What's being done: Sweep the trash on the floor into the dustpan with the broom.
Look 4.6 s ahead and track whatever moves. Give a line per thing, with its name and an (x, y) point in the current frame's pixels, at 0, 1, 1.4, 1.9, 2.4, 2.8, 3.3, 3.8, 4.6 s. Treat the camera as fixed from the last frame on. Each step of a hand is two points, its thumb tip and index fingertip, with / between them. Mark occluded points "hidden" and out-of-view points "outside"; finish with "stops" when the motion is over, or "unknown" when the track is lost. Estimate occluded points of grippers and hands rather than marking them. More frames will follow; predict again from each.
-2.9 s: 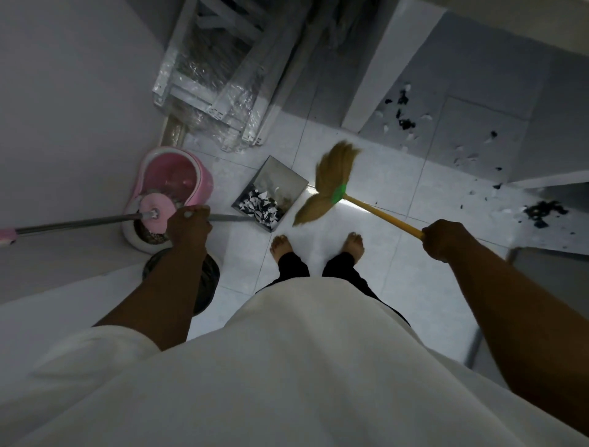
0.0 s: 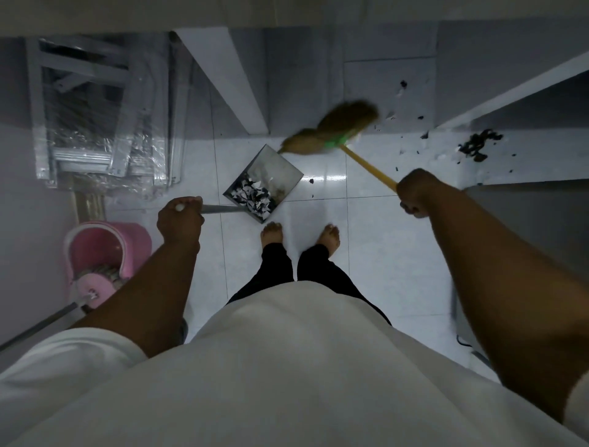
straw broom with yellow handle: (342, 147) (368, 163) (322, 170) (404, 207) (360, 185) (331, 194) (325, 180) (273, 174) (271, 192)
long-handled metal dustpan: (263, 184) (278, 193) (282, 194) (299, 201) (302, 202) (276, 202) (258, 198) (230, 199) (193, 213)
small pile of black and white scraps: hidden (352, 181) (299, 195) (307, 195) (299, 206) (281, 207) (269, 202) hidden hidden
left hand: (201, 200)/(197, 200) (230, 184)/(229, 183) (245, 177)/(245, 178) (267, 177)/(265, 177) (263, 178)/(260, 179) (236, 183)/(235, 183) (200, 191)/(204, 187) (176, 200)/(179, 197) (145, 215)/(147, 217)
right hand: (404, 196)/(404, 205) (415, 249)/(413, 247) (402, 286)/(397, 270) (440, 298)/(431, 298) (438, 313)/(432, 296) (381, 284)/(374, 283) (410, 287)/(402, 270) (344, 263)/(336, 255) (304, 246)/(309, 244)

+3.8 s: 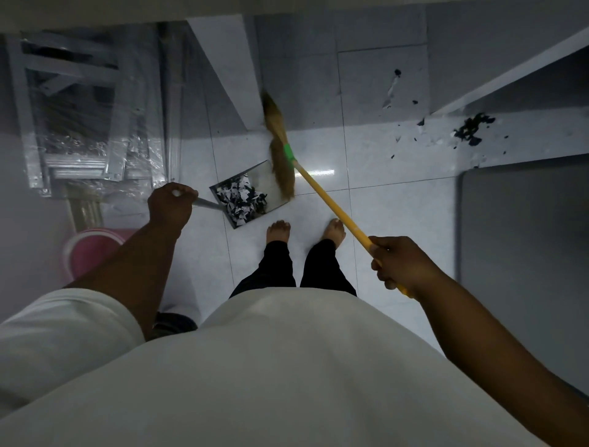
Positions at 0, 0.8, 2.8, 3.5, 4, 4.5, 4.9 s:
straw broom with yellow handle: (295, 164) (292, 183) (296, 191) (407, 84) (450, 48) (489, 116) (491, 89)
long-handled metal dustpan: (248, 194) (210, 210) (197, 230) (325, 159) (377, 131) (391, 130) (373, 131)
left hand: (193, 197)/(197, 194) (162, 215)/(163, 217) (145, 241)/(148, 241) (274, 159)/(273, 160) (324, 130)/(322, 130) (333, 116)/(337, 114) (312, 113)/(315, 109)
right hand: (375, 248)/(364, 241) (331, 235)/(333, 232) (379, 247)/(380, 254) (442, 160)/(441, 159) (470, 94)/(465, 96) (511, 181)/(509, 182) (518, 173)/(511, 172)

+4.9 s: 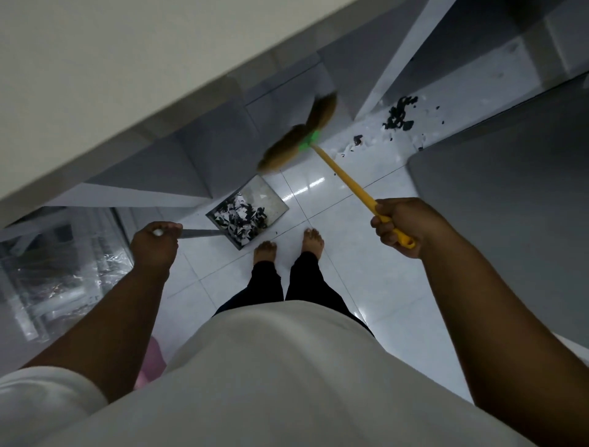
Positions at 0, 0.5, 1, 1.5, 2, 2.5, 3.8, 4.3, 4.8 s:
straw broom with yellow handle: (316, 147) (343, 176) (314, 137) (329, 104) (340, 134) (282, 114) (409, 181) (359, 166) (350, 190)
long-handled metal dustpan: (247, 212) (229, 220) (239, 217) (247, 213) (245, 223) (250, 222) (312, 193) (316, 187) (288, 195)
left hand: (179, 227)/(177, 226) (164, 234)/(162, 230) (170, 227)/(168, 224) (176, 229)/(178, 225) (180, 234)/(179, 232) (180, 236)/(179, 234) (263, 176)/(263, 175) (284, 157)/(280, 159) (244, 177)/(245, 175)
right hand: (377, 210)/(370, 210) (383, 233)/(379, 235) (370, 202)/(364, 205) (361, 160)/(357, 161) (396, 214)/(392, 206) (354, 173)/(352, 164) (449, 277)/(452, 262) (443, 294)/(441, 271) (407, 284)/(405, 273)

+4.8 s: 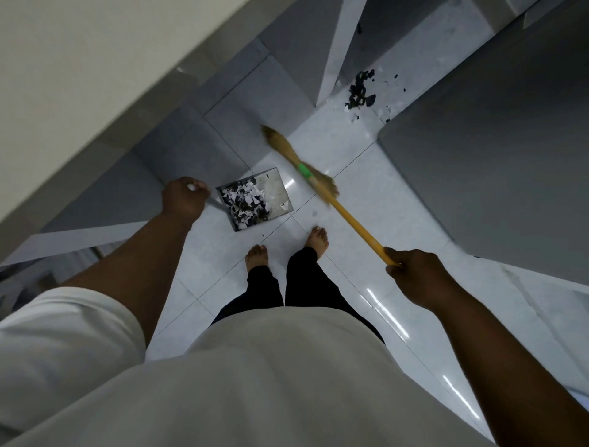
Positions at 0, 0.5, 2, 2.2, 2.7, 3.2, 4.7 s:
straw broom with yellow handle: (314, 182) (288, 183) (228, 212) (200, 218) (258, 202) (347, 166) outside
long-handled metal dustpan: (255, 199) (239, 214) (184, 253) (183, 254) (188, 254) (251, 205) (352, 76)
left hand: (205, 191)/(205, 189) (186, 207)/(188, 206) (139, 261)/(133, 260) (136, 263)/(129, 263) (132, 261)/(128, 260) (195, 199)/(189, 201) (306, 63)/(304, 61)
right hand: (389, 264)/(386, 253) (393, 307)/(390, 282) (304, 275)/(302, 258) (306, 293)/(299, 275) (342, 296)/(342, 277) (413, 266)/(411, 245) (466, 76)/(469, 66)

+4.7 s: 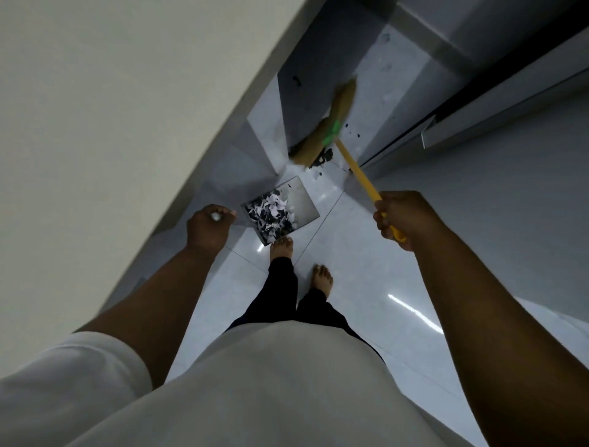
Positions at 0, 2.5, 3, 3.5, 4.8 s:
straw broom with yellow handle: (338, 143) (347, 108) (373, 44) (357, 87) (309, 143)
long-handled metal dustpan: (281, 211) (279, 178) (280, 180) (275, 171) (271, 186)
large pile of black and white scraps: (323, 158) (323, 158) (323, 158) (323, 158) (299, 139)
left hand: (233, 213)/(229, 217) (250, 199)/(250, 201) (250, 196)/(251, 197) (250, 190)/(250, 193) (247, 202)/(247, 205)
right hand: (380, 209)/(378, 206) (365, 166)/(362, 169) (373, 113)/(372, 113) (360, 132)/(357, 138) (345, 205)/(345, 208)

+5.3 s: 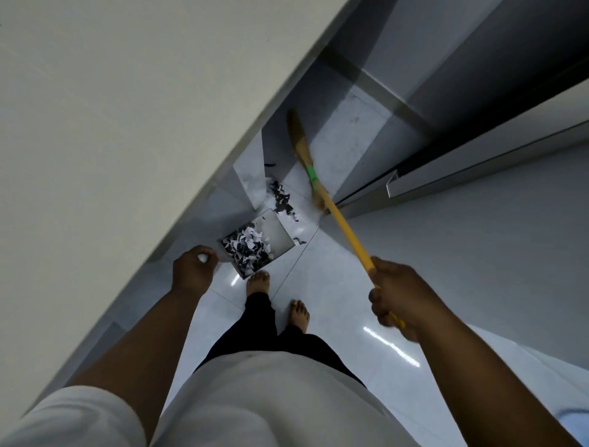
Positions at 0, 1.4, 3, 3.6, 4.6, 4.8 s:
straw broom with yellow handle: (318, 185) (320, 285) (295, 308) (320, 324) (309, 362) (311, 352)
long-handled metal dustpan: (257, 243) (251, 294) (206, 342) (192, 341) (178, 357) (186, 351)
large pile of black and white scraps: (282, 200) (292, 273) (271, 281) stops
left hand: (214, 259)/(215, 259) (171, 329)/(175, 332) (133, 378)/(132, 381) (127, 364)/(125, 364) (121, 372)/(123, 368) (137, 360)/(136, 359)
right hand: (371, 271)/(361, 267) (365, 343)/(363, 341) (351, 337)/(351, 345) (390, 401)/(388, 414) outside (365, 425)/(359, 429)

